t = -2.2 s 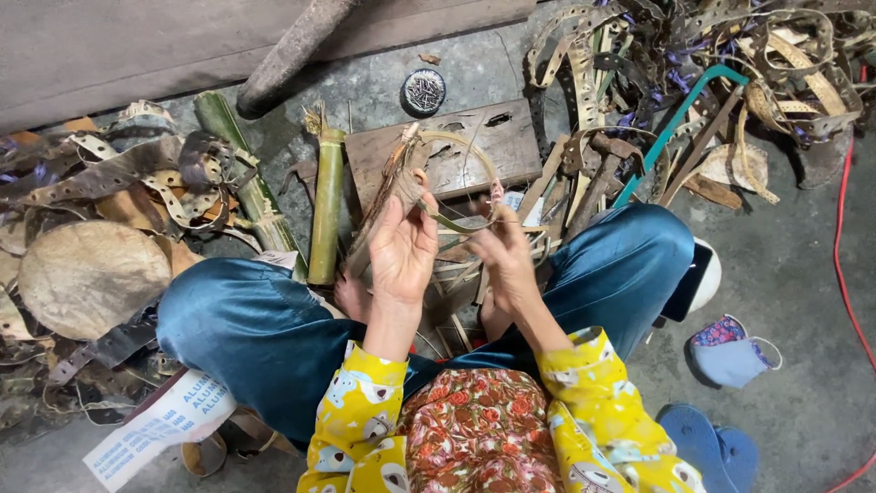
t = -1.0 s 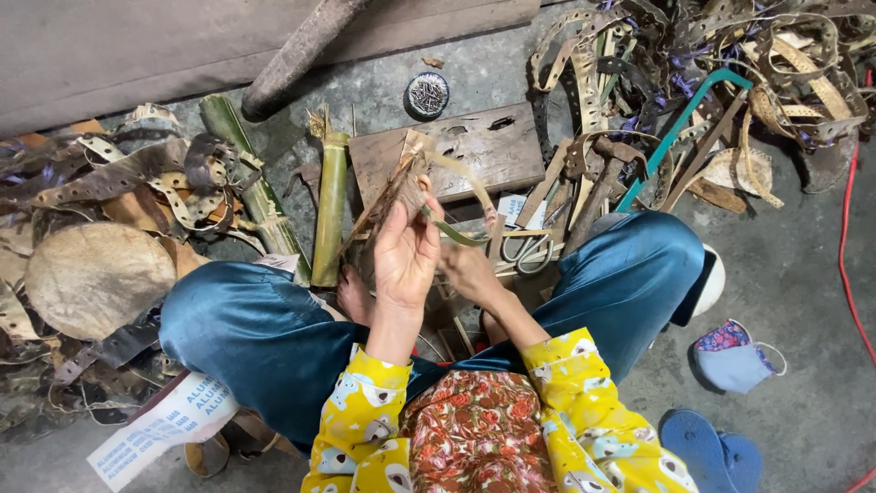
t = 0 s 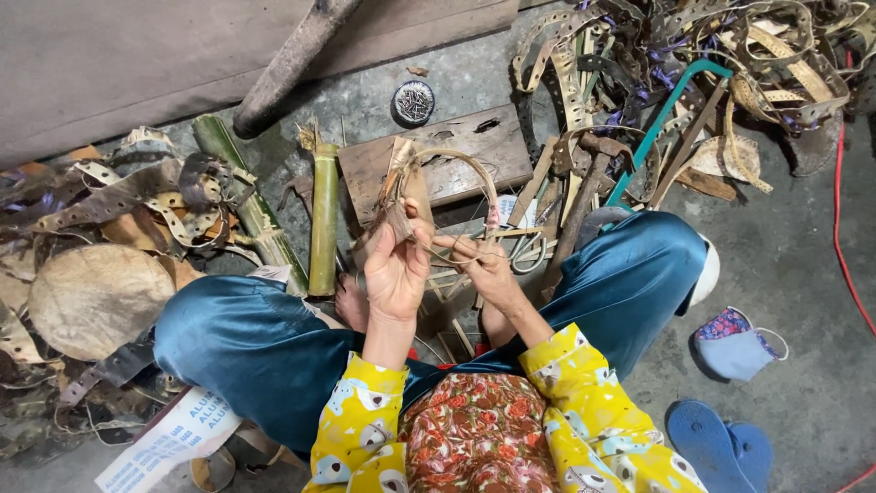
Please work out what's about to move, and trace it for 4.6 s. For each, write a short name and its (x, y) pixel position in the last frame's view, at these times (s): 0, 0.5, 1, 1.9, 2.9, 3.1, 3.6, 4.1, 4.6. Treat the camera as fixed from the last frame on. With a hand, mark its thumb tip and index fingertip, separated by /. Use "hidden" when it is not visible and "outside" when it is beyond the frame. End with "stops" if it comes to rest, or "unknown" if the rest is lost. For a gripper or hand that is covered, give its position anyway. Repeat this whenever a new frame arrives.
bamboo hoop with wooden slats wired to it: (408, 205) (405, 214) (415, 227) (397, 207) (391, 213) (375, 212) (413, 235) (397, 228) (381, 216)
left hand: (390, 226)/(405, 199) (385, 236)/(400, 211) (423, 252)/(436, 229) (384, 222)/(406, 198) (381, 216)/(395, 194) (368, 218)/(386, 198) (433, 239)/(446, 222) (405, 233)/(423, 217) (373, 224)/(392, 201)
right hand: (451, 255)/(439, 241) (528, 218)/(506, 184) (494, 235)/(487, 217) (497, 273)/(479, 236) (485, 243)/(471, 240) (461, 238)/(453, 254) (475, 223)/(459, 219) (483, 215)/(473, 194) (498, 294)/(486, 271)

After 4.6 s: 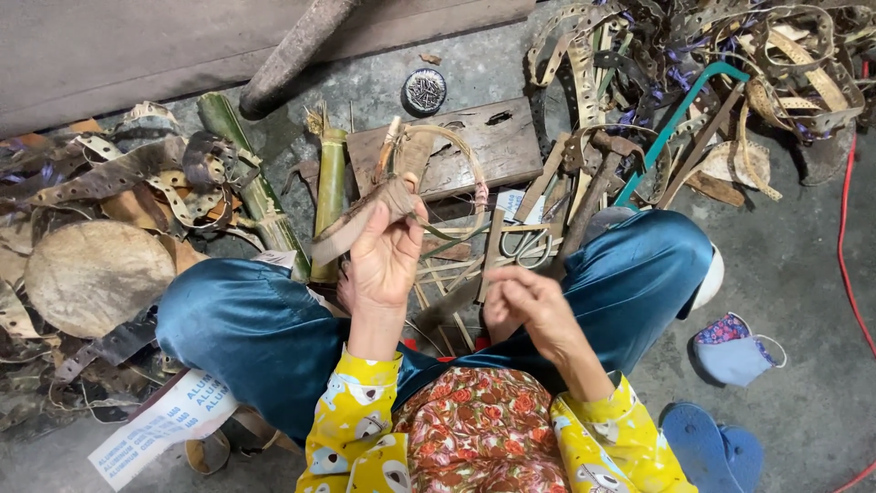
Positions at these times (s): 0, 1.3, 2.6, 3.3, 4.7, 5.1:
bamboo hoop with wooden slats wired to it: (390, 199) (392, 209) (360, 176) (404, 225) (377, 206) (367, 195)
left hand: (382, 206)/(401, 184) (382, 217)/(402, 195) (332, 194)/(347, 165) (367, 248)/(390, 214) (351, 228)/(369, 197) (342, 218)/(358, 187)
right hand: (505, 283)/(494, 259) (607, 227)/(587, 215) (578, 213)/(561, 168) (450, 180)/(437, 181) (491, 274)/(488, 245) (480, 348)/(472, 295)

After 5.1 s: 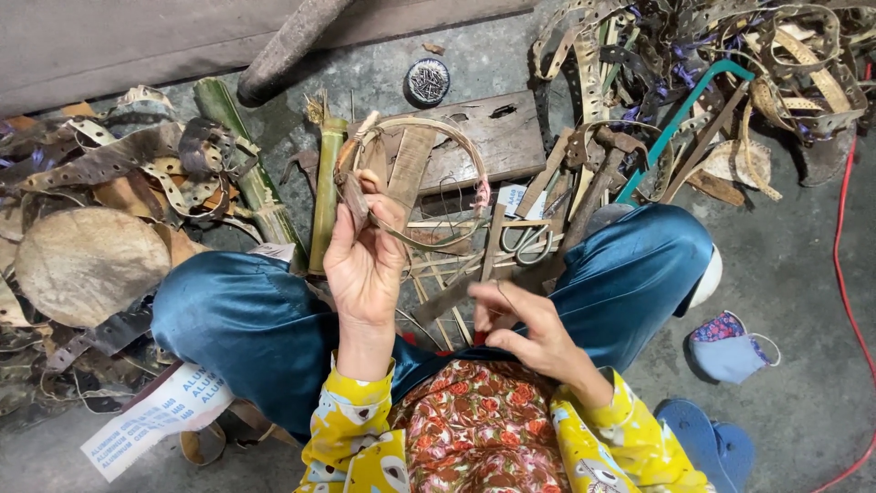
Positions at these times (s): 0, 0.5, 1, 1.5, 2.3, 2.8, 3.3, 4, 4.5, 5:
bamboo hoop with wooden slats wired to it: (370, 185) (385, 193) (387, 205) (392, 221) (377, 204) (386, 220) (366, 221) (388, 232) (396, 236) (352, 222)
left hand: (344, 209)/(361, 177) (363, 213)/(382, 182) (372, 215)/(396, 187) (391, 229)/(408, 204) (360, 217)/(378, 194) (378, 242)/(399, 206) (360, 236)/(380, 198) (419, 238)/(424, 207) (444, 239)/(444, 208) (403, 207)/(414, 193)
right hand: (480, 342)/(474, 289) (592, 286)/(562, 301) (674, 272)/(685, 283) (639, 199)/(590, 204) (819, 170)/(829, 153) (509, 230)/(515, 215) (496, 182)/(533, 127) (464, 206)/(464, 211) (432, 231)/(438, 227) (430, 236)/(430, 238)

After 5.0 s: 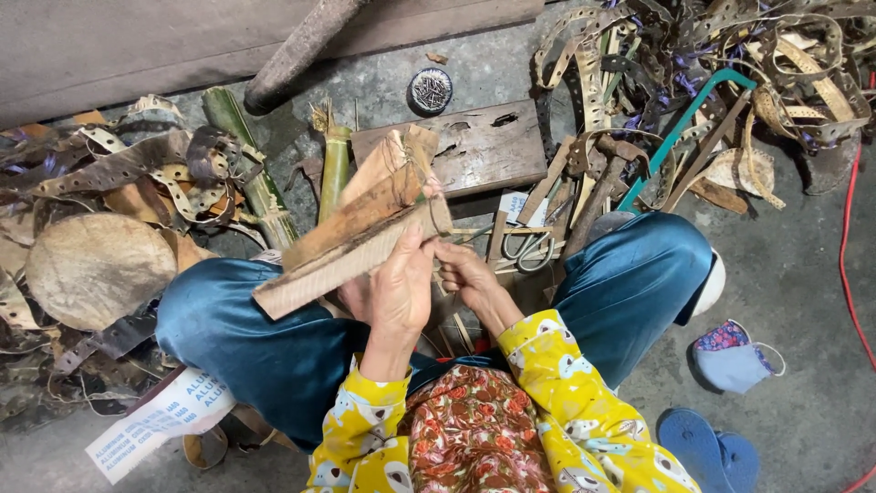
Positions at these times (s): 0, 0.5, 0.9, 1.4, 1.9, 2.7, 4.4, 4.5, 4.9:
bamboo hoop with wooden slats wired to it: (363, 230) (335, 212) (327, 196) (389, 217) (410, 258) (420, 262) (478, 355) (488, 350) (475, 315)
left hand: (413, 215)/(424, 201) (400, 193)/(370, 170) (395, 166)/(366, 143) (454, 216)/(444, 193) (475, 272)/(467, 246) (486, 282)/(480, 260) (440, 324)/(465, 303) (416, 336)/(414, 343) (401, 327)/(408, 341)
right hand: (437, 242)/(436, 244) (436, 272)/(434, 285) (460, 306)/(465, 336) (524, 221)/(526, 254) (524, 135)/(526, 162) (545, 145)/(544, 172) (529, 263)/(559, 272) (529, 264)/(551, 280) (526, 284)/(540, 282)

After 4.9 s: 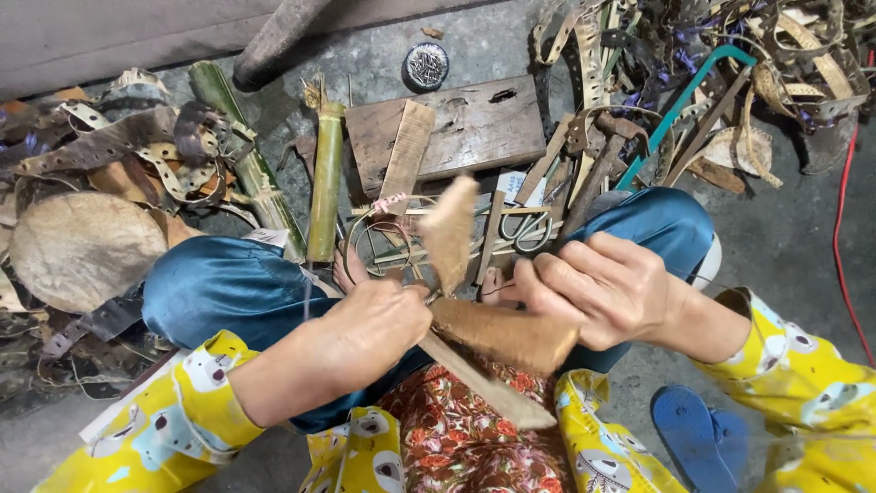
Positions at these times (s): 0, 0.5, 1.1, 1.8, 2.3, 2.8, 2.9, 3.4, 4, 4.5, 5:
bamboo hoop with wooden slats wired to it: (465, 308) (466, 282) (489, 323) (462, 267) (488, 292) (470, 252) (478, 267) (460, 264) (448, 268) (437, 251) (428, 240)
left hand: (390, 322)/(397, 335) (390, 314)/(391, 286) (437, 294)/(449, 271) (263, 214)/(296, 149) (465, 317)/(487, 232) (453, 256)/(464, 208) (456, 257)/(465, 219) (428, 237)/(407, 181) (453, 286)/(432, 262) (452, 282)/(426, 259) (441, 271)/(421, 258)
right hand: (513, 280)/(527, 278) (494, 302)/(493, 295) (432, 231)/(435, 229) (500, 209)/(495, 210) (503, 206)/(497, 210) (512, 200)/(515, 160) (508, 241)/(500, 203) (484, 288)/(483, 248) (460, 275)/(458, 235) (457, 268)/(452, 252) (454, 276)/(456, 221)

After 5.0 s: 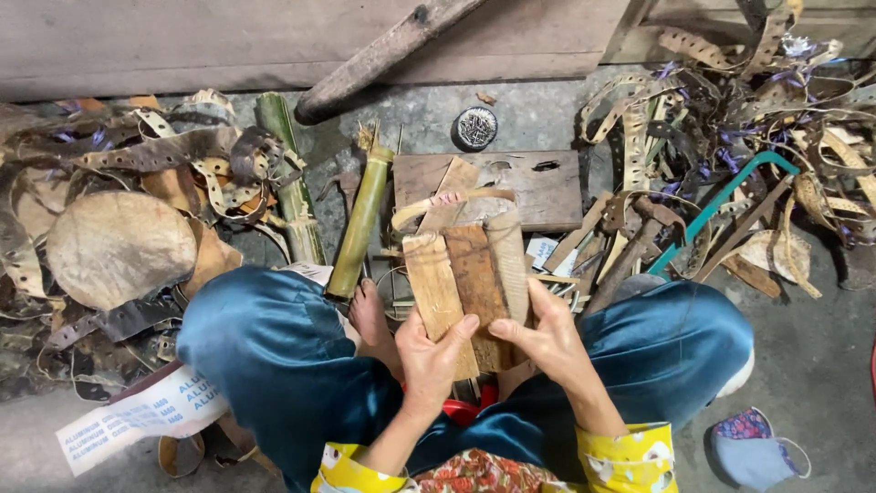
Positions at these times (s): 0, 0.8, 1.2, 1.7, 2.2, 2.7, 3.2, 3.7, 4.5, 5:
bamboo hoop with wooden slats wired to it: (465, 285) (466, 317) (462, 311) (456, 308) (470, 311) (484, 302) (464, 303) (467, 322) (461, 308) (448, 302)
left hand: (474, 317)/(455, 301) (464, 315)/(456, 298) (467, 327)/(467, 291) (462, 275)/(455, 292) (416, 227)/(442, 245) (465, 335)/(440, 295) (493, 319)/(467, 286) (473, 361)/(462, 309) (482, 340)/(484, 320) (469, 320)/(460, 313)
right hand: (488, 323)/(495, 271) (495, 363)/(483, 313) (488, 362)/(499, 343) (473, 354)/(493, 339) (485, 353)/(477, 311) (512, 337)/(501, 286) (481, 335)/(483, 291) (486, 352)/(495, 341) (487, 346)/(490, 341) (471, 350)/(484, 341)

